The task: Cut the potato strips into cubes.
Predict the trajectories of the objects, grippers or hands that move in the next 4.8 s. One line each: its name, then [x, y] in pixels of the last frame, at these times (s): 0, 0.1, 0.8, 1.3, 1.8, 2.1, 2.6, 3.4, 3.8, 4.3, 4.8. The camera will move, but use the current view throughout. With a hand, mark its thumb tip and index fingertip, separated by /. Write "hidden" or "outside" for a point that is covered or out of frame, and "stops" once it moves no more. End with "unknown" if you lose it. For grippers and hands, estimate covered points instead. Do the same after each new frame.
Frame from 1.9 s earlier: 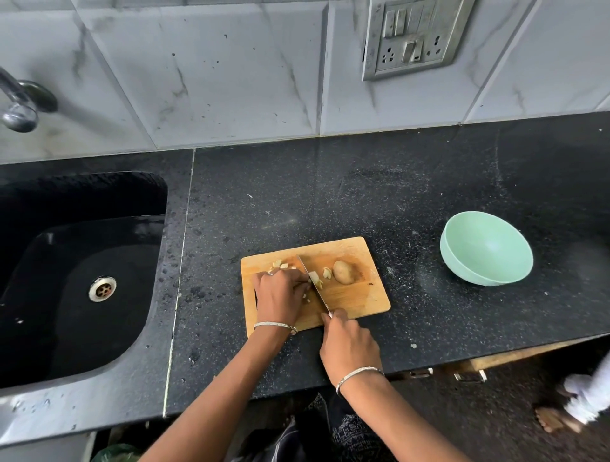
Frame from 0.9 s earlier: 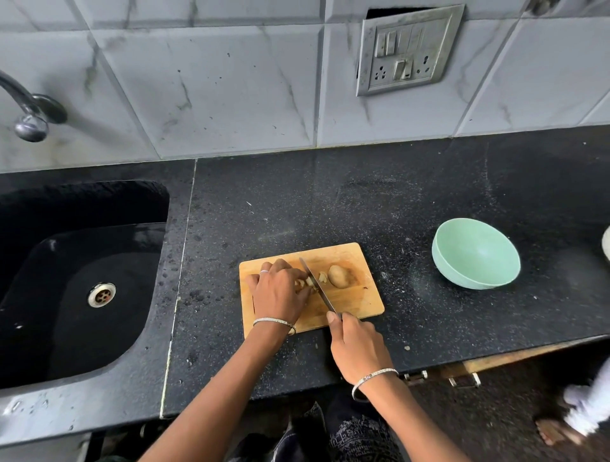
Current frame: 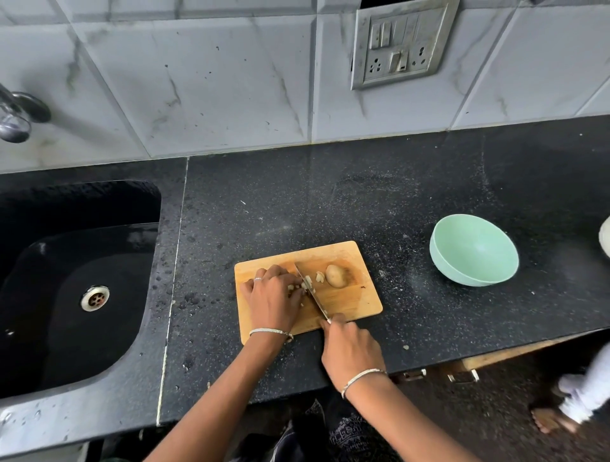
kitchen knife: [314, 295] [312, 295] [305, 302] [336, 276] [336, 278] [327, 289] [320, 292] [323, 290] [321, 291] [319, 293] [330, 283]
potato strips and cubes: [300, 285] [297, 286] [287, 290] [297, 288] [300, 289] [302, 289] [301, 294] [301, 294] [301, 295] [301, 295] hidden
left hand: [302, 286]/[301, 279] [302, 289]/[298, 283] [290, 289]/[290, 277] [314, 274]/[309, 263] [320, 272]/[319, 268] [312, 282]/[308, 268] [306, 281]/[303, 276] [309, 278]/[303, 278] [310, 277]/[304, 273] [307, 278]/[305, 276] [313, 270]/[309, 268]
right hand: [323, 317]/[333, 323] [321, 318]/[331, 323] [315, 320]/[318, 343] [348, 299]/[346, 322] [348, 305]/[347, 330] [339, 313]/[340, 337] [332, 315]/[336, 338] [337, 313]/[339, 332] [336, 313]/[341, 332] [332, 313]/[341, 323] [345, 304]/[348, 331]

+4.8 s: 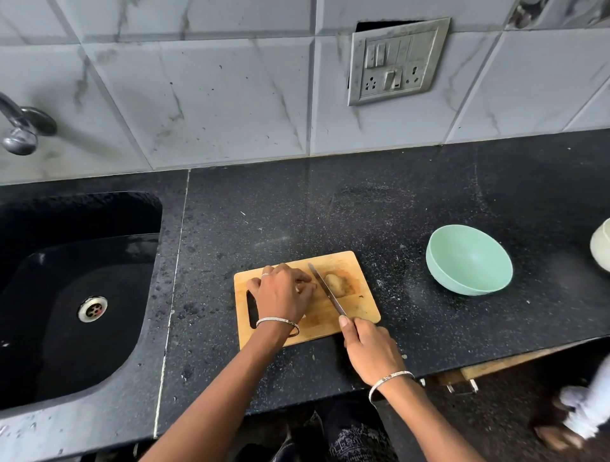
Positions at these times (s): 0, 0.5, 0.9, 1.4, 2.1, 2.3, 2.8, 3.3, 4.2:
kitchen knife: [329, 292] [327, 296] [327, 297] [325, 299] [291, 307] [312, 297] [298, 308] [305, 311] [357, 290]
potato strips and cubes: hidden hidden hidden [294, 306] [275, 301] [276, 302] [275, 303] [286, 323] [286, 323]
left hand: [312, 280]/[308, 278] [313, 282]/[310, 284] [311, 281]/[310, 281] [291, 275]/[290, 280] [271, 311]/[263, 288] [274, 304]/[268, 288] [281, 296]/[282, 277] [273, 288]/[278, 281] [307, 290]/[305, 284]
right hand: [344, 313]/[347, 340] [341, 317]/[343, 337] [341, 318]/[344, 331] [339, 316]/[346, 346] [303, 328]/[309, 343] [322, 318]/[327, 335] [308, 329]/[313, 352] [328, 328]/[337, 357] [366, 313]/[364, 335]

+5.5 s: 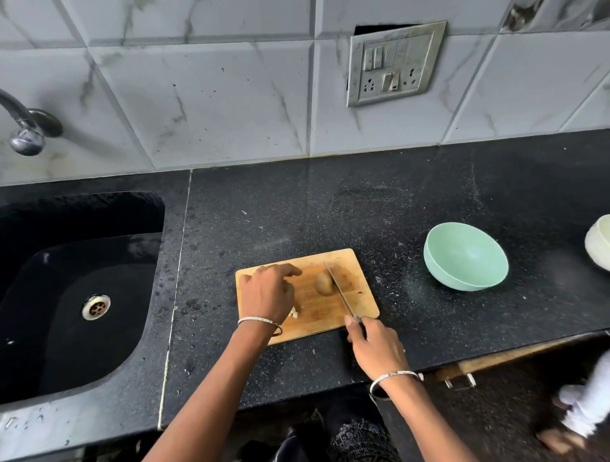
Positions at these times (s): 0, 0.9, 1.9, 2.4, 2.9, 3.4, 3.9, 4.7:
kitchen knife: [341, 292] [326, 285] [329, 301] [350, 306] [327, 290] [318, 287] [323, 300] [321, 299]
brown potato half: [325, 283] [311, 284] [318, 286] [317, 288] stops
left hand: [282, 280]/[298, 268] [315, 295]/[315, 278] [314, 293]/[328, 286] [313, 297]/[327, 279] [317, 295]/[311, 280] [313, 295]/[311, 282] [312, 295]/[311, 282] [311, 295]/[309, 288]
right hand: [347, 313]/[349, 334] [339, 303]/[342, 331] [335, 314]/[341, 333] [375, 319]/[385, 349] [342, 307]/[346, 333] [329, 301]/[334, 319] [328, 312]/[336, 326] [331, 318]/[339, 329]

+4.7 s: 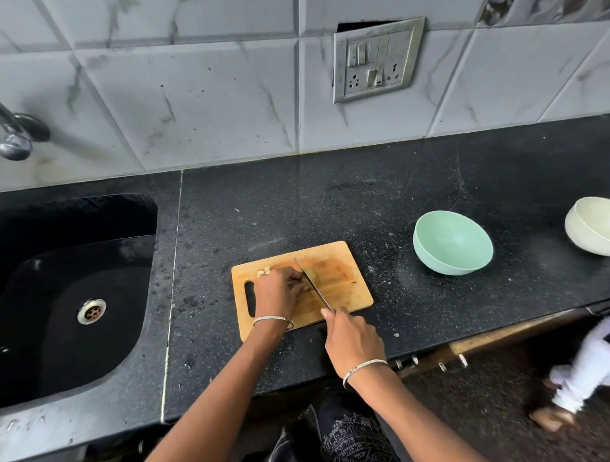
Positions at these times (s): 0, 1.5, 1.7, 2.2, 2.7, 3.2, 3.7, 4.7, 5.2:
kitchen knife: [315, 289] [343, 278] [342, 283] [325, 285] [322, 288] [333, 299] [337, 280] [317, 288] [319, 285]
left hand: [306, 286]/[304, 280] [302, 283]/[324, 278] [311, 278]/[319, 266] [313, 282]/[310, 269] [314, 284]/[311, 263] [311, 283]/[322, 275] [313, 288]/[306, 262] [310, 287]/[307, 277] [308, 288]/[305, 277]
right hand: [326, 306]/[334, 317] [357, 298]/[358, 320] [356, 304]/[357, 327] [339, 301]/[343, 323] [330, 303]/[338, 317] [348, 317]/[355, 339] [354, 299]/[359, 323] [322, 299]/[330, 314] [332, 300]/[337, 322]

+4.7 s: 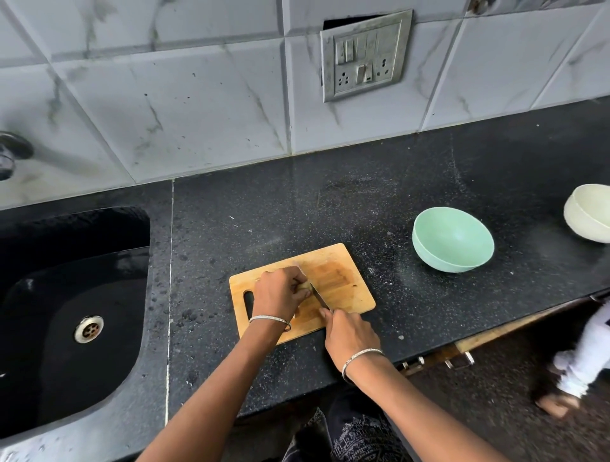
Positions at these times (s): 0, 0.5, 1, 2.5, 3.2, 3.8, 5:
kitchen knife: [317, 294] [319, 292] [321, 298] [324, 301] [327, 306] [348, 293] [330, 290]
brown potato half: [304, 287] [305, 287] hidden [319, 283] stops
left hand: [310, 293]/[306, 283] [308, 294]/[304, 284] [313, 299]/[326, 287] [312, 279]/[327, 279] [308, 278]/[322, 287] [298, 276]/[307, 264] [319, 290]/[312, 281]
right hand: [323, 306]/[332, 320] [334, 307]/[340, 328] [329, 308]/[337, 326] [330, 309]/[342, 330] [338, 317]/[348, 336] [370, 313]/[380, 342] [345, 311]/[354, 335]

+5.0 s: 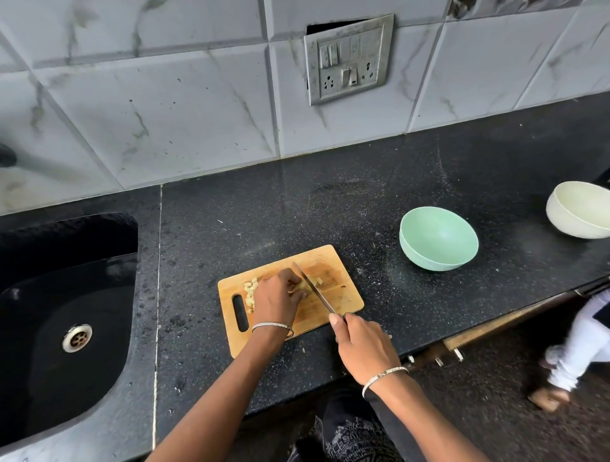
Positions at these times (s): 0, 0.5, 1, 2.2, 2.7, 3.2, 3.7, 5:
kitchen knife: [317, 291] [306, 285] [316, 298] [309, 291] [304, 295] [304, 296] [312, 302] [310, 295]
left hand: [307, 292]/[300, 283] [303, 294]/[300, 286] [305, 294]/[300, 286] [300, 297]/[298, 291] [295, 297]/[297, 289] [294, 297]/[297, 290] [296, 292]/[298, 289] [291, 292]/[296, 288]
right hand: [333, 312]/[342, 336] [317, 302]/[323, 314] [327, 311]/[331, 328] [324, 311]/[330, 328] [319, 314]/[328, 321] [316, 313]/[324, 324] [328, 318]/[332, 336] [327, 308]/[338, 327]

